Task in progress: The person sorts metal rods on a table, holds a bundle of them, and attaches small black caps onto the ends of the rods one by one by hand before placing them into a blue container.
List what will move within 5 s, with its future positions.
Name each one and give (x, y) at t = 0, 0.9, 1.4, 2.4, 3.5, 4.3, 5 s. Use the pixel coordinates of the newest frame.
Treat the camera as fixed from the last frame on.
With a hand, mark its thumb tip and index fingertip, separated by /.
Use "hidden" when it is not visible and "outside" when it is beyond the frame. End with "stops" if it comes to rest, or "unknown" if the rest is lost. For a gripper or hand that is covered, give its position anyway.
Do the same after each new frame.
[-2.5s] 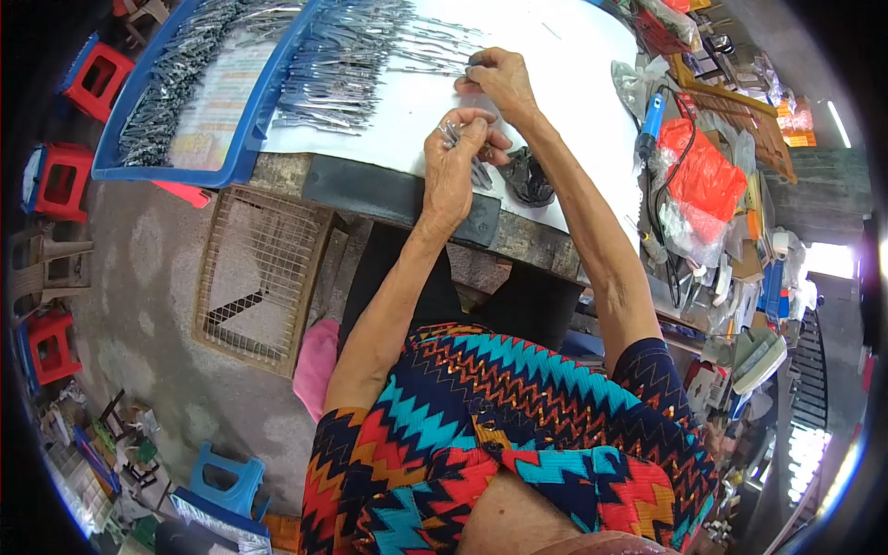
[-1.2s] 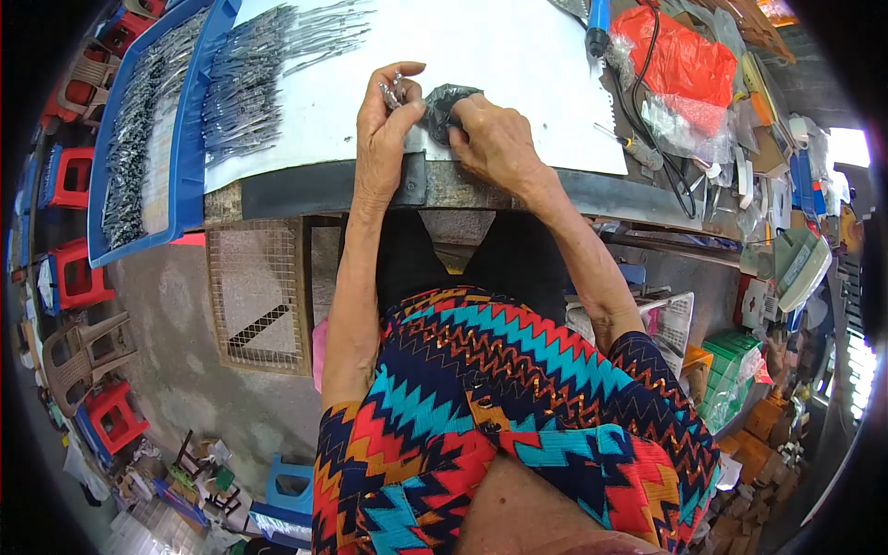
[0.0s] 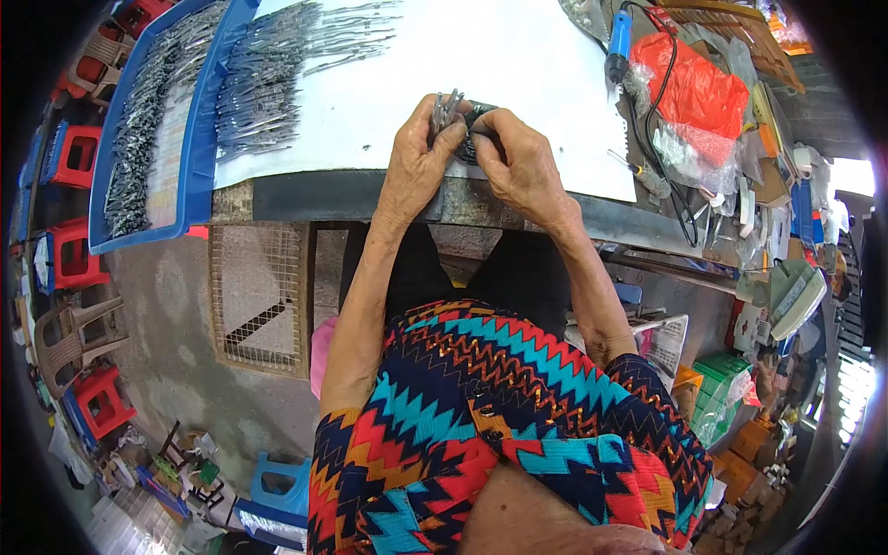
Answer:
bundle of metal rods: (445, 112) (439, 111) (446, 113) (449, 114) (438, 120) (433, 122) (429, 120)
small black cap: hidden (483, 106) (467, 86) (469, 86) (462, 93) hidden hidden
left hand: (471, 125)/(467, 110) (456, 119)/(466, 103) (467, 125)/(470, 120) (467, 126)/(471, 120) (453, 119)/(465, 116) (449, 123)/(465, 118) (442, 117)/(461, 116)
right hand: (482, 140)/(485, 134) (489, 107)/(487, 105) (478, 82)/(473, 75) (478, 86)/(474, 78) (473, 88)/(468, 83) (492, 93)/(484, 92) (481, 145)/(485, 139)

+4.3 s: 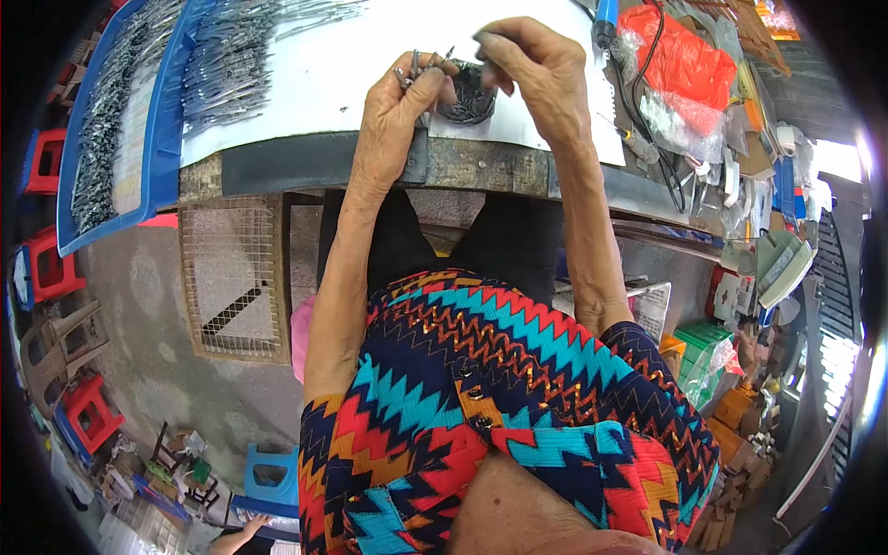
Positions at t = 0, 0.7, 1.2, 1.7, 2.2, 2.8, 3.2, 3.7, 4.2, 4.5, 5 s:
small black cap: hidden hidden (473, 86) (463, 87) (460, 83) (453, 45) (438, 41) (442, 39) (441, 38) (439, 39) hidden
left hand: (438, 75)/(454, 72) (430, 69)/(450, 69) (434, 70)/(449, 68) (437, 72)/(453, 70) (433, 68)/(451, 69) (428, 68)/(437, 66) (422, 69)/(437, 68) (424, 65)/(442, 68) (422, 63)/(441, 67) (421, 61)/(440, 66) (424, 58)/(435, 56)
right hand: (484, 46)/(475, 45) (467, 103)/(471, 98) (485, 96)/(485, 95) (479, 97)/(478, 93) (479, 89)/(476, 82) (466, 25)/(459, 24) (445, 26)/(438, 26) stops

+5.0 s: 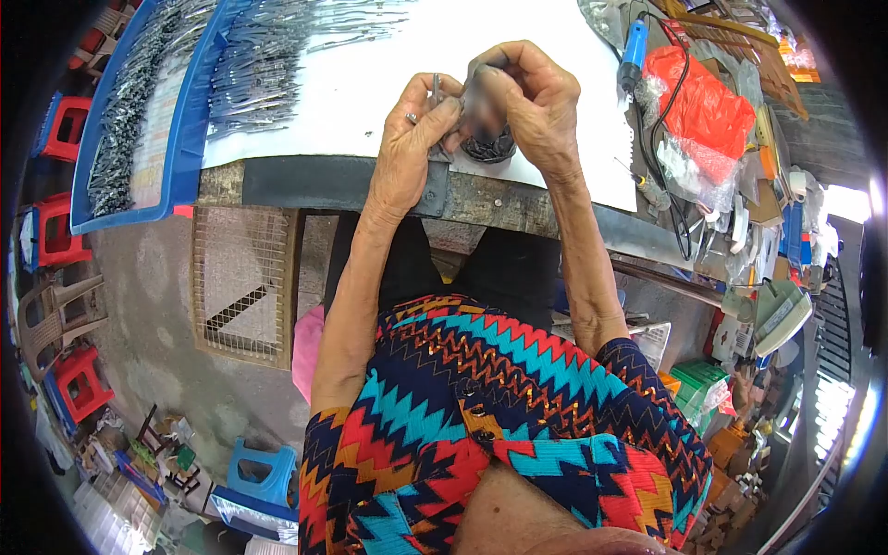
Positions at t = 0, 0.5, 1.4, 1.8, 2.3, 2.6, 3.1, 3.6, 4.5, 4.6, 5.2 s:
left hand: (455, 99)/(465, 97) (460, 98)/(465, 90) (458, 103)/(462, 92) (458, 101)/(458, 89) (458, 98)/(461, 89) (459, 100)/(464, 93) (466, 104)/(477, 96) (466, 102)/(476, 95) (378, 56)/(390, 46) (376, 59)/(393, 44) (370, 68)/(376, 55)
right hand: (485, 72)/(477, 70) (487, 73)/(485, 71) (482, 87)/(479, 83) (481, 93)/(474, 87) (761, 461)/(794, 441) (760, 522)/(786, 514) (748, 543)/(773, 525) (746, 545)/(766, 517) (641, 312)/(608, 278) (640, 308)/(609, 275) (600, 278)/(569, 255)

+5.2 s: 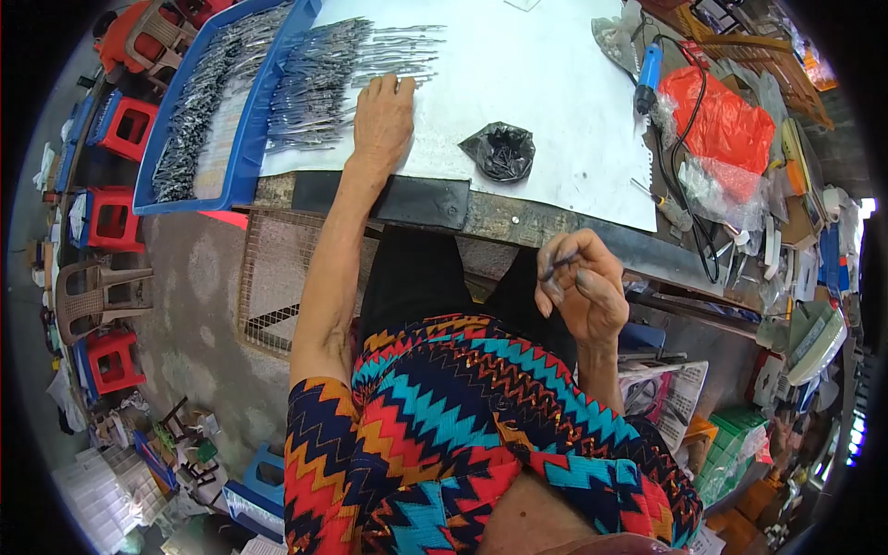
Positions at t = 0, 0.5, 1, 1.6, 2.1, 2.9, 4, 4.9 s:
bundle of metal rods: hidden hidden (401, 132) (421, 121) (440, 126) (455, 132) (466, 132) (456, 129)
small black cap: hidden hidden hidden hidden (516, 148) (498, 121) (483, 103) hidden
left hand: (402, 100)/(407, 89) (425, 126)/(432, 111) (422, 127)/(426, 118) (450, 124)/(449, 104) (458, 119)/(473, 113) (470, 125)/(480, 124) stops
right hand: (588, 272)/(562, 254) (533, 183)/(528, 180) (507, 161)/(516, 159) (507, 160)/(510, 155) (525, 143)/(514, 145) (508, 127)/(505, 116) (489, 97)/(486, 99) (504, 160)/(509, 155)

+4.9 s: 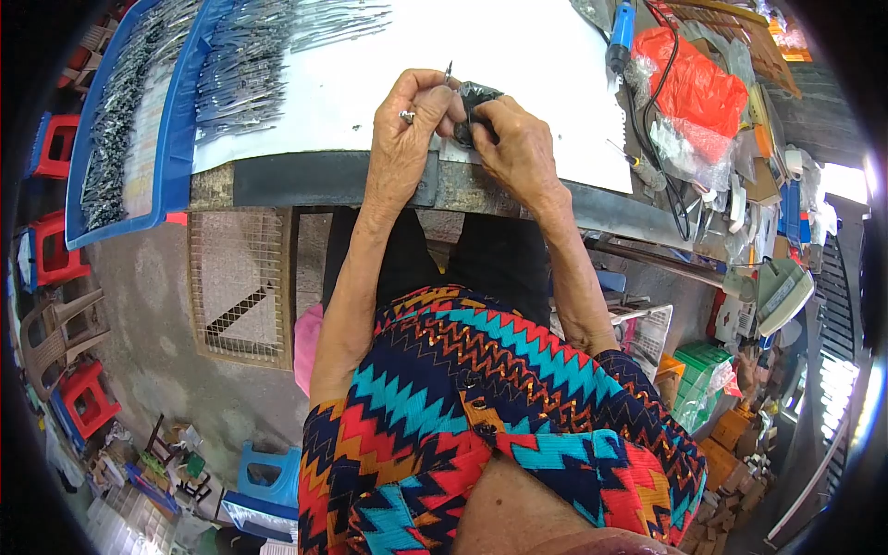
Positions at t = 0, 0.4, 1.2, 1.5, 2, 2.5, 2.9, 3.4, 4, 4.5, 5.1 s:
bundle of metal rods: (430, 94) (430, 93) (439, 93) (438, 94) (422, 109) (425, 112) (431, 111) (430, 106) (428, 78) (369, 42) (337, 63)
left hand: (450, 92)/(458, 87) (450, 90)/(458, 87) (461, 96)/(468, 93) (458, 98)/(465, 92) (451, 96)/(463, 79) (456, 101)/(461, 80) (464, 103)/(463, 90) (463, 102)/(463, 90) (444, 96)/(454, 79) (351, 51)/(368, 38) (608, 270)/(681, 227)
right hand: (479, 126)/(484, 120) (482, 123)/(485, 116) (495, 117)/(485, 96) (456, 95)/(443, 85) (432, 92)/(421, 90) (430, 95)/(423, 93) (435, 94)/(425, 86) (441, 102)/(428, 92) (502, 103)/(495, 92) (494, 136)/(488, 123) (493, 137)/(486, 126)

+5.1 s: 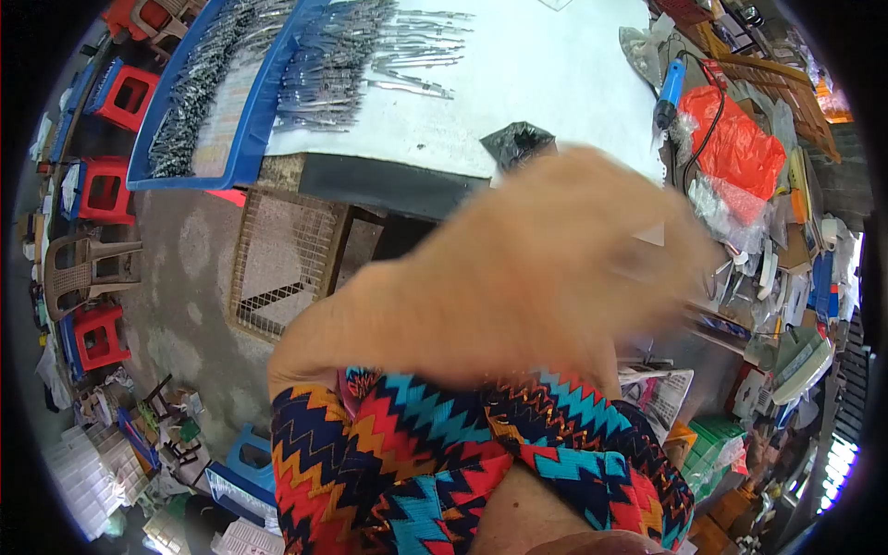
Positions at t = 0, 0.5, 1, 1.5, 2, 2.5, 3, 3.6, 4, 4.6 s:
bundle of metal rods: (412, 89) (412, 89) (412, 89) (412, 89) (412, 89) (412, 89) (417, 68) (228, 25) (252, 20) hidden
left hand: (607, 279)/(670, 245) (633, 477)/(678, 473) (620, 522)/(659, 514) (442, 119)/(463, 91) (413, 87)/(417, 76) (408, 84)/(415, 70) (405, 84)/(420, 60) (234, 46)/(235, 37) (251, 36)/(257, 27) (248, 47)/(250, 33)

